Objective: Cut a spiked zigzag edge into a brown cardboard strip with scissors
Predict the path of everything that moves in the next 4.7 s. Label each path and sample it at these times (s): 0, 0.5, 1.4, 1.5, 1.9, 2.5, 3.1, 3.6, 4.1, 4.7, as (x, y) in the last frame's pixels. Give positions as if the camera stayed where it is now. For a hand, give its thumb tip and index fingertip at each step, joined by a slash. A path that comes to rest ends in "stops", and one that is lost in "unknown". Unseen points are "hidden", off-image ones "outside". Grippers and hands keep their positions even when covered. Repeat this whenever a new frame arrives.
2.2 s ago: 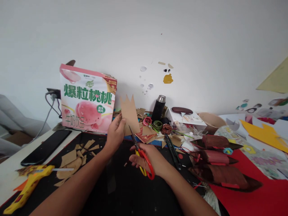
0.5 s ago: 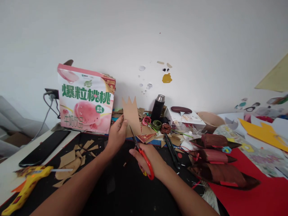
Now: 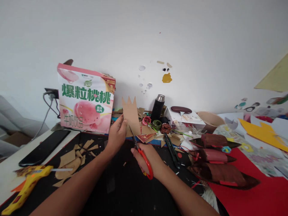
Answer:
left hand: (128, 118)/(130, 114) (127, 118)/(128, 113) (122, 115)/(125, 111) (123, 116)/(126, 111) (127, 117)/(129, 113) (128, 119)/(131, 113) (129, 120)/(131, 115) stops
right hand: (129, 150)/(136, 157) (126, 154)/(131, 156) (127, 156)/(130, 153) (127, 156)/(130, 153) (127, 154)/(130, 152) (130, 148)/(133, 155) (131, 149)/(136, 156) (134, 148)/(137, 157) (131, 150)/(135, 156) (127, 152)/(132, 154)

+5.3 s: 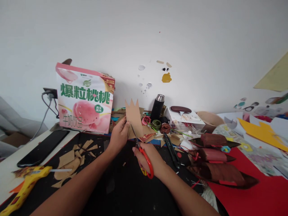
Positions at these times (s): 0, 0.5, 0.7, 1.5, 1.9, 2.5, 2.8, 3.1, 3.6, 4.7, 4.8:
brown spiked cardboard strip: (134, 119) (134, 119) (134, 120) (132, 118) (137, 121) (144, 126) (148, 123) (148, 123) (156, 119) (138, 129) (138, 129)
scissors with red and yellow handles: (141, 152) (141, 152) (141, 151) (140, 151) (142, 148) (153, 143) (156, 139) (157, 139) (163, 136) (150, 144) (149, 143)
right hand: (131, 149)/(138, 157) (132, 149)/(135, 156) (133, 149)/(135, 156) (131, 150)/(133, 156) (132, 145)/(134, 149) (145, 131)/(146, 138) (148, 129)/(151, 136) (149, 130)/(151, 137) (158, 125)/(159, 134) (139, 137)/(143, 142) (139, 137)/(142, 142)

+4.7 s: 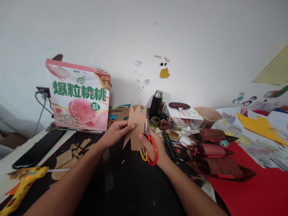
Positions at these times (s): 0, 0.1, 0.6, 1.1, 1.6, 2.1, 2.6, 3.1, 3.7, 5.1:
brown spiked cardboard strip: (136, 127) (136, 126) (113, 106) (113, 108) (117, 109) (118, 110) stops
scissors with red and yellow handles: (148, 141) (148, 140) (141, 144) stops
left hand: (137, 126)/(135, 130) (135, 124)/(133, 129) (115, 108)/(111, 115) (113, 108)/(110, 116) (119, 110)/(116, 117) (121, 111)/(117, 117) stops
right hand: (137, 134)/(141, 139) (137, 134)/(141, 139) (131, 141)/(131, 142) (128, 144)/(130, 146) (128, 144)/(130, 147) (128, 144)/(130, 147) (127, 146)/(130, 147) (128, 145)/(130, 148) (127, 146)/(129, 148) (132, 143)/(136, 150)

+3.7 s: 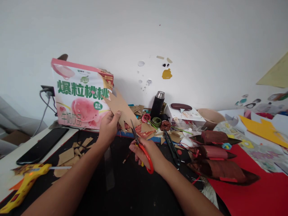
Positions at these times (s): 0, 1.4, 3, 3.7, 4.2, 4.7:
right hand: (128, 146)/(131, 148) (133, 142)/(137, 150) (131, 144)/(137, 152) (130, 146)/(134, 151) (127, 151)/(131, 148) (127, 151)/(130, 146)

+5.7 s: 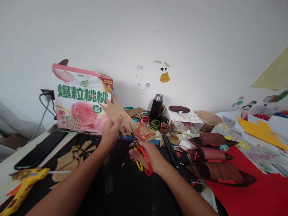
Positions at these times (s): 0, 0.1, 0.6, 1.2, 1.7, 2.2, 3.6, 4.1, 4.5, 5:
left hand: (123, 115)/(122, 119) (124, 116)/(123, 120) (125, 117)/(125, 120) (126, 117)/(127, 120) (126, 117)/(126, 120) (126, 117)/(125, 121) (128, 118)/(127, 122) stops
right hand: (127, 151)/(130, 149) (128, 149)/(130, 149) (130, 146)/(134, 152) (133, 145)/(137, 154) (133, 145)/(138, 153) (129, 148)/(133, 153) (132, 146)/(138, 153) (135, 146)/(139, 152) (134, 147)/(137, 152) (127, 150)/(131, 151)

